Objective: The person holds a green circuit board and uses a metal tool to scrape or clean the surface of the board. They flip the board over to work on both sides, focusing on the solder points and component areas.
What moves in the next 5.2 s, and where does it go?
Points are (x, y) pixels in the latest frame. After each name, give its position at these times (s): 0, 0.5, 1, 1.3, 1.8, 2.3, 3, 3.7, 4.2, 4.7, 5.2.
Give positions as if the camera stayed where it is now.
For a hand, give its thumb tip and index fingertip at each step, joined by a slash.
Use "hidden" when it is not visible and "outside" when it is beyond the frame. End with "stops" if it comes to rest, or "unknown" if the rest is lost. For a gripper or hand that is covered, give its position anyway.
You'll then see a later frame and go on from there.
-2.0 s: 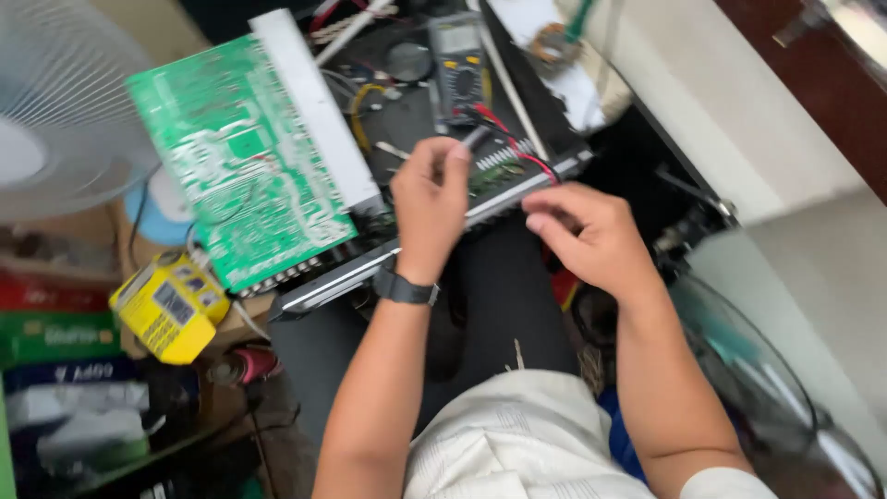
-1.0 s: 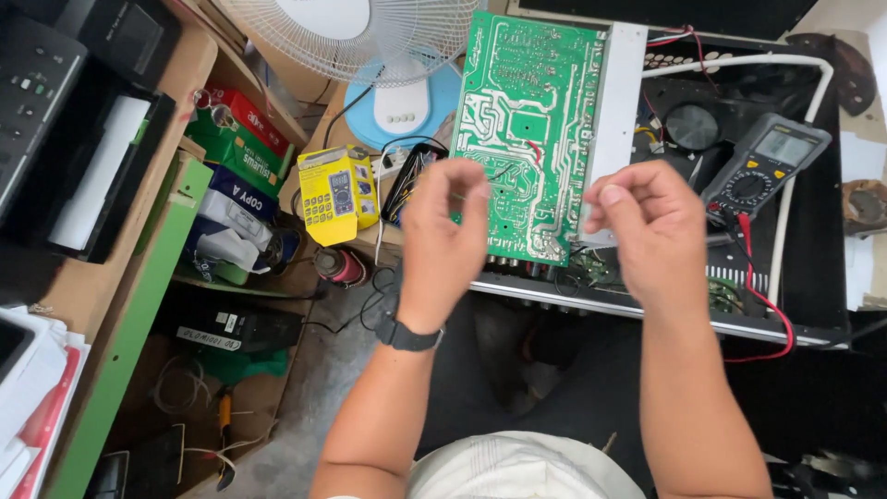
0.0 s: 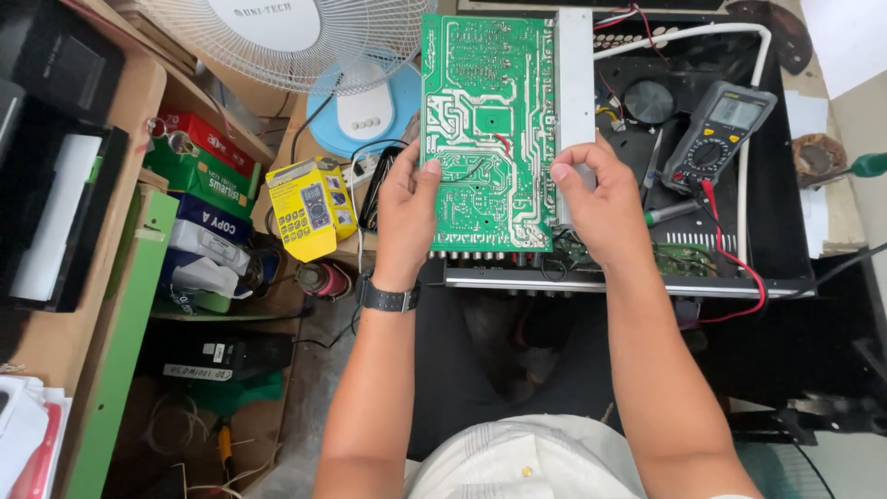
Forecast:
green circuit board with aluminium heatsink: (504, 132) (510, 131) (511, 125) (513, 123) (511, 126) (506, 131) (503, 132) (503, 136) (511, 127) (566, 113) (662, 149)
left hand: (427, 162)/(421, 134) (429, 165)/(421, 140) (445, 184)/(425, 139) (445, 185)/(426, 134) (444, 185)/(426, 134) (426, 144)/(421, 128) (427, 109)/(434, 109) (421, 105)/(433, 94) (425, 98)/(429, 74) (518, 60)/(498, 10) (725, 121)/(700, 16)
right hand: (554, 164)/(550, 164) (553, 164)/(554, 156) (553, 176)/(554, 179) (558, 176)/(557, 181) (562, 173)/(564, 176) (583, 158)/(588, 144) (553, 119)/(551, 108) (555, 112)/(561, 104) (572, 93)/(578, 86) (661, 77)/(658, 76) (710, 128)/(696, 132)

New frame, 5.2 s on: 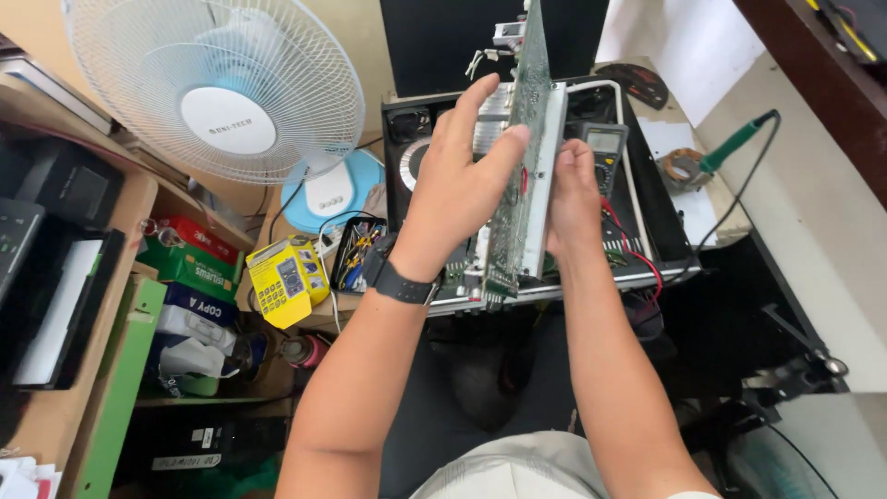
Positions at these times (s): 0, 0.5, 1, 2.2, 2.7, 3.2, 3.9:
green circuit board with aluminium heatsink: (524, 166) (576, 164) (529, 162) (471, 173) (442, 193) (446, 201) (410, 163)
left hand: (517, 132)/(499, 75) (540, 143)/(508, 94) (514, 179)/(518, 166) (418, 209)/(420, 192) (369, 217)/(380, 204) (369, 208)/(381, 198) (335, 177)/(350, 163)
right hand: (567, 149)/(564, 155) (558, 148)/(552, 147) (554, 148)/(546, 148) (651, 158)/(646, 154) (612, 185)/(616, 176) (565, 192)/(565, 193) (547, 199)/(538, 182)

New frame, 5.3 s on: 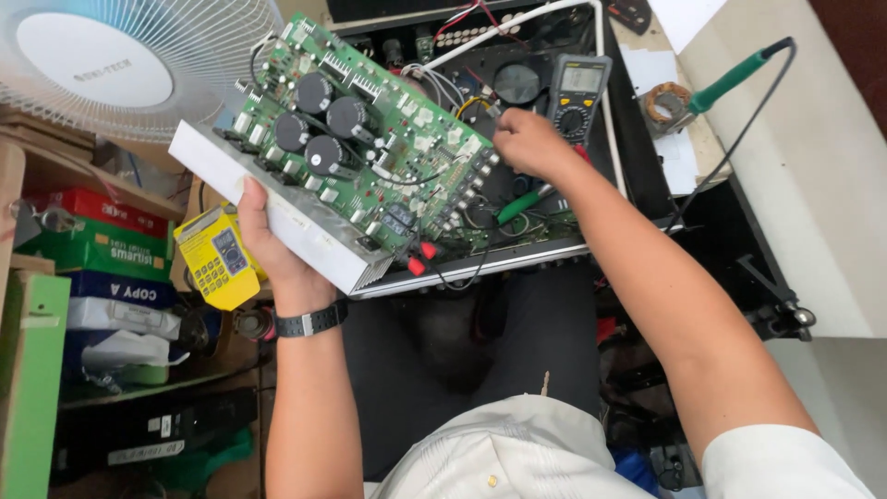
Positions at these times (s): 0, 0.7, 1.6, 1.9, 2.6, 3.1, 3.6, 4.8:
green circuit board with aluminium heatsink: (340, 155) (344, 153) (337, 164) (331, 171) (308, 182) (314, 177) (318, 174) (378, 130)
metal tweezers: hidden (488, 137) (353, 151) (314, 164) (347, 135) (343, 157) hidden (496, 108)
left hand: (252, 190)/(273, 174) (260, 174)/(283, 167) (292, 173)/(301, 170) (271, 166)/(293, 171) (254, 166)/(289, 168) (262, 168)/(289, 170) (260, 162)/(291, 165) (313, 113)/(331, 118)
right hand: (499, 136)/(497, 141) (492, 154)/(494, 149) (345, 186)/(338, 182) (306, 188)/(302, 184) (340, 129)/(310, 128) (321, 177)/(327, 155) (346, 145)/(328, 141) (481, 124)/(489, 133)

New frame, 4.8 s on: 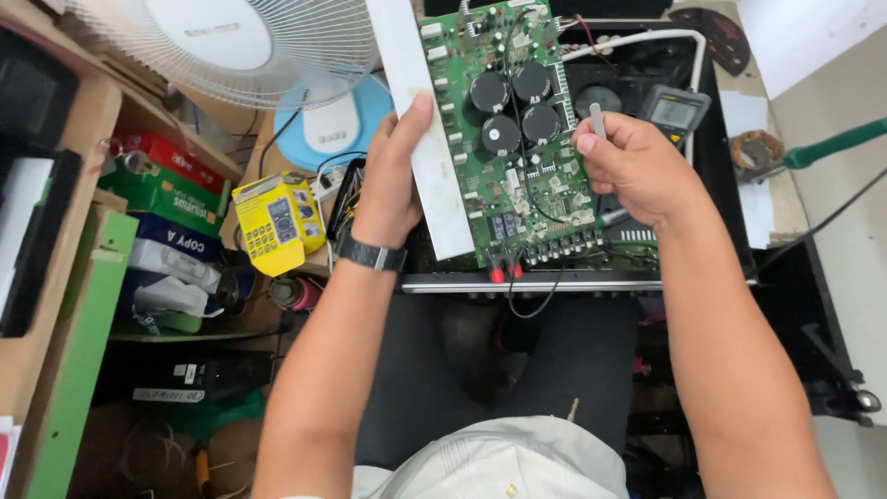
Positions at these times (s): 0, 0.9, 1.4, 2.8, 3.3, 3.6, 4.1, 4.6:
green circuit board with aluminium heatsink: (488, 128) (508, 137) (502, 141) (493, 145) stops
metal tweezers: (597, 125) (596, 151) (598, 150) (590, 154) (585, 162) (588, 168) (586, 183) (584, 177)
left hand: (426, 100)/(433, 107) (468, 91)/(457, 92) (454, 114)/(429, 114) (503, 174)/(505, 172) (502, 172)/(508, 172) (502, 173)/(508, 173) (491, 198)/(501, 214) (491, 199)/(503, 216)
right hand: (578, 138)/(584, 149) (576, 161)/(576, 167) (578, 160)/(577, 168) (572, 166)/(569, 164) (574, 176)/(569, 176) (573, 177)/(567, 176) (565, 186)/(560, 186) (570, 190)/(562, 181)

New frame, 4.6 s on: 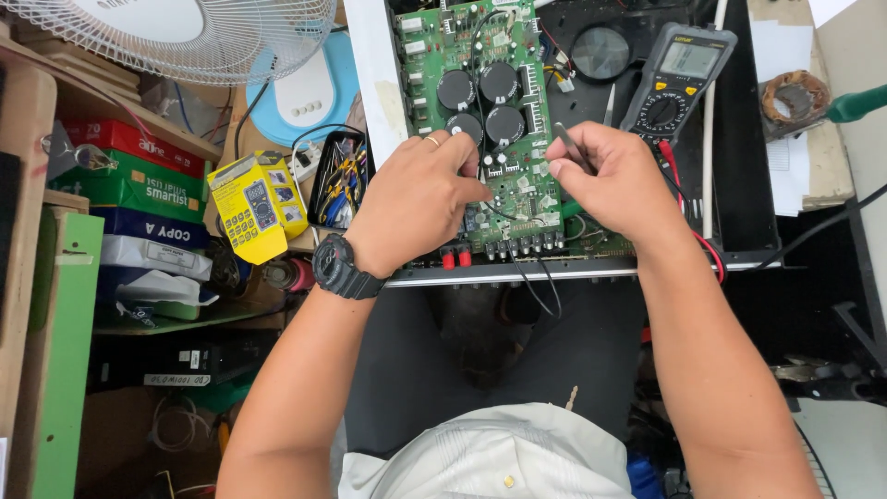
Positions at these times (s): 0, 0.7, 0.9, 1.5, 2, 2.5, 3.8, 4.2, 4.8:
green circuit board with aluminium heatsink: (460, 125) (460, 125) (460, 125) (460, 125) (460, 125) (460, 125) (474, 129) (475, 118) (495, 44)
metal tweezers: (574, 150) (555, 173) (555, 174) (536, 201) (565, 148) (498, 134) (569, 98) (585, 87) (671, 41)
left hand: (462, 184)/(477, 202) (460, 171)/(473, 182) (462, 171)/(474, 181) (455, 177)/(485, 183) (453, 165)/(481, 172) (451, 135)/(469, 141) (361, 55)/(375, 61) (385, 40)/(400, 46) outside
right hand: (558, 165)/(548, 156) (534, 187)/(531, 185) (534, 188)/(531, 186) (517, 223)/(510, 223) (538, 173)/(549, 175) (467, 124)/(457, 122) (560, 104)/(552, 101) (566, 87)/(559, 77) (629, 15)/outside

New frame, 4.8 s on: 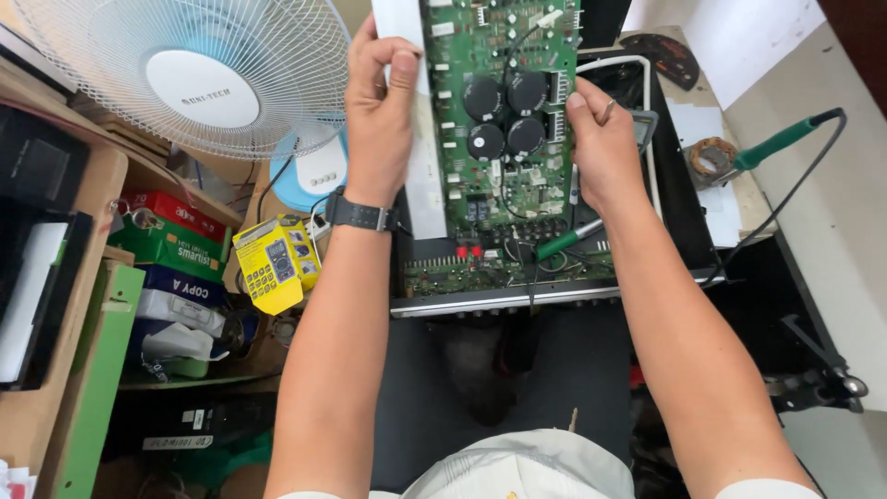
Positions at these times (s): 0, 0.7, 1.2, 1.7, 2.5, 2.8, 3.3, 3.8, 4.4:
green circuit board with aluminium heatsink: (482, 118) (487, 123) (506, 119) (505, 125) (628, 80) (625, 93) (589, 105) (563, 144) (544, 188)
metal tweezers: (607, 114) (553, 144) hidden hidden hidden hidden hidden (787, 61) (687, 222)
left hand: (409, 57)/(417, 59) (484, 89)/(485, 99) (517, 132)/(516, 141) (509, 165)/(512, 176) (522, 195)/(525, 201) (533, 200)/(534, 203) (526, 184)/(526, 194) (431, 161)/(440, 161) (430, 120)/(429, 131)
right hand: (575, 98)/(573, 76) (561, 128)/(554, 134) (580, 89)/outside (532, 156)/(464, 23) (600, 22)/(627, 14) (612, 32)/outside (638, 7)/outside (691, 57)/(708, 55) (653, 188)/(653, 192)

